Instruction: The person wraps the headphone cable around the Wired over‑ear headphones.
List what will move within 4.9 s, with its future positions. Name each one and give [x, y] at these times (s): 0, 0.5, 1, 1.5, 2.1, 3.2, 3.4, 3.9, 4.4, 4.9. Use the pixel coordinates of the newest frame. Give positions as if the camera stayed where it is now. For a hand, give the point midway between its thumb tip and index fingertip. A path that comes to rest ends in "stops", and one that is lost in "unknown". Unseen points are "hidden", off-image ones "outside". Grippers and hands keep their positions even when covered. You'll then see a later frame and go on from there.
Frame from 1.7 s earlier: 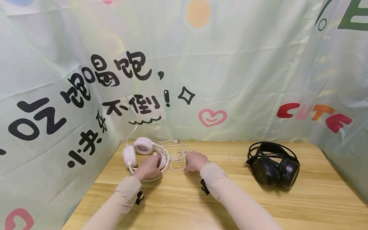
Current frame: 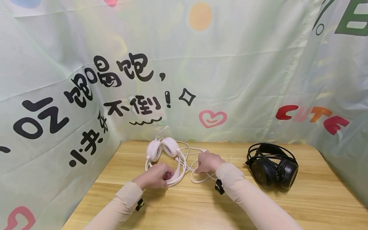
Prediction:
white wired over-ear headphones: [165, 160] [174, 159] [183, 160] [183, 160] [183, 160] [181, 159] [180, 159] [179, 159] stops
left hand: [169, 184] [169, 183] [173, 182] [174, 182] [173, 181] [166, 167] [164, 161] [164, 160] [165, 163] [165, 164]
right hand: [202, 173] [202, 165] [203, 164] [203, 166] [203, 167] [197, 172] [196, 172] [192, 172] [189, 172] [187, 173]

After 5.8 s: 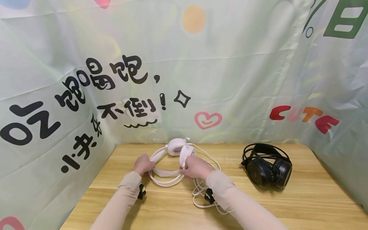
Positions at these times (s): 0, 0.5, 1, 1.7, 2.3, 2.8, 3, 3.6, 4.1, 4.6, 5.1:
white wired over-ear headphones: [172, 161] [171, 161] [170, 162] [169, 163] [169, 163] [169, 163] [169, 163] [170, 163] [171, 163] [174, 166] [175, 170]
left hand: [153, 166] [156, 164] [157, 163] [155, 160] [156, 157] [156, 157] [154, 156] [155, 154] [155, 154] [156, 157] [158, 159]
right hand: [186, 176] [192, 176] [195, 176] [199, 175] [206, 172] [210, 165] [210, 162] [210, 160] [213, 159] [215, 157] [218, 159]

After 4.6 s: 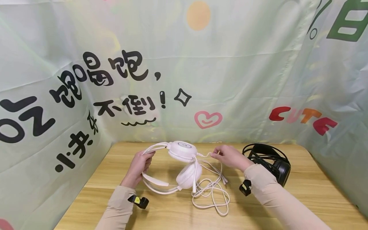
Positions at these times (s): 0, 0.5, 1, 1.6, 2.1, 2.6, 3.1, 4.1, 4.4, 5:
white wired over-ear headphones: [173, 166] [175, 170] [177, 176] [178, 177] [181, 181] [183, 184] [185, 184] [187, 182] [188, 182] [190, 181]
left hand: [155, 156] [158, 159] [161, 160] [164, 160] [165, 163] [168, 166] [169, 167] [171, 165] [171, 167] [176, 166]
right hand: [215, 157] [219, 159] [221, 158] [222, 154] [218, 154] [220, 153] [215, 152] [212, 146] [212, 143] [197, 143]

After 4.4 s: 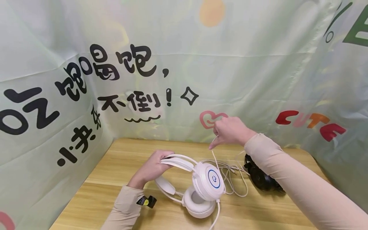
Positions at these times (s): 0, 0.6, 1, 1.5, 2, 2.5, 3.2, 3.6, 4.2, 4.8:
white wired over-ear headphones: [193, 183] [196, 182] [195, 179] [193, 174] [191, 170] [187, 162] [188, 150] [187, 146] [185, 144] [183, 143]
left hand: [177, 166] [181, 166] [180, 163] [179, 160] [179, 157] [174, 148] [172, 140] [168, 137] [165, 135] [164, 134]
right hand: [218, 144] [203, 143] [199, 142] [196, 144] [188, 147] [186, 151] [184, 145] [185, 147] [184, 148] [186, 150]

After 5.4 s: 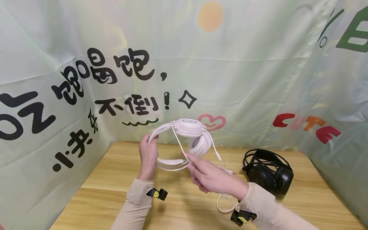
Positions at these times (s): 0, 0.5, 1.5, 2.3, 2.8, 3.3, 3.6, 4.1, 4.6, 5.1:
white wired over-ear headphones: [179, 144] [177, 142] [174, 139] [168, 138] [170, 140] [174, 144] [174, 144] [172, 145] [163, 140] [156, 138]
left hand: [161, 136] [159, 137] [155, 135] [148, 135] [150, 136] [154, 139] [153, 139] [149, 139] [141, 136] [135, 136]
right hand: [186, 160] [189, 168] [201, 175] [213, 181] [216, 183] [217, 185] [217, 183] [217, 185] [221, 189] [225, 184]

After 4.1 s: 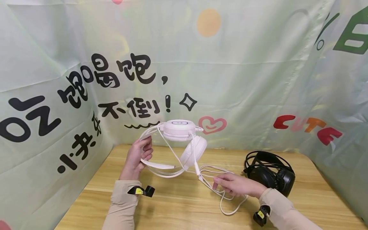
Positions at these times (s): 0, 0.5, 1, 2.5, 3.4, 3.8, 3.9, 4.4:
white wired over-ear headphones: [173, 146] [164, 142] [157, 140] [175, 161] [183, 176] [185, 180] [186, 180] [189, 179]
left hand: [151, 140] [143, 138] [137, 138] [153, 146] [163, 155] [166, 159] [167, 159] [174, 159]
right hand: [218, 186] [222, 191] [226, 186] [225, 163] [225, 148] [228, 143] [229, 142] [224, 138]

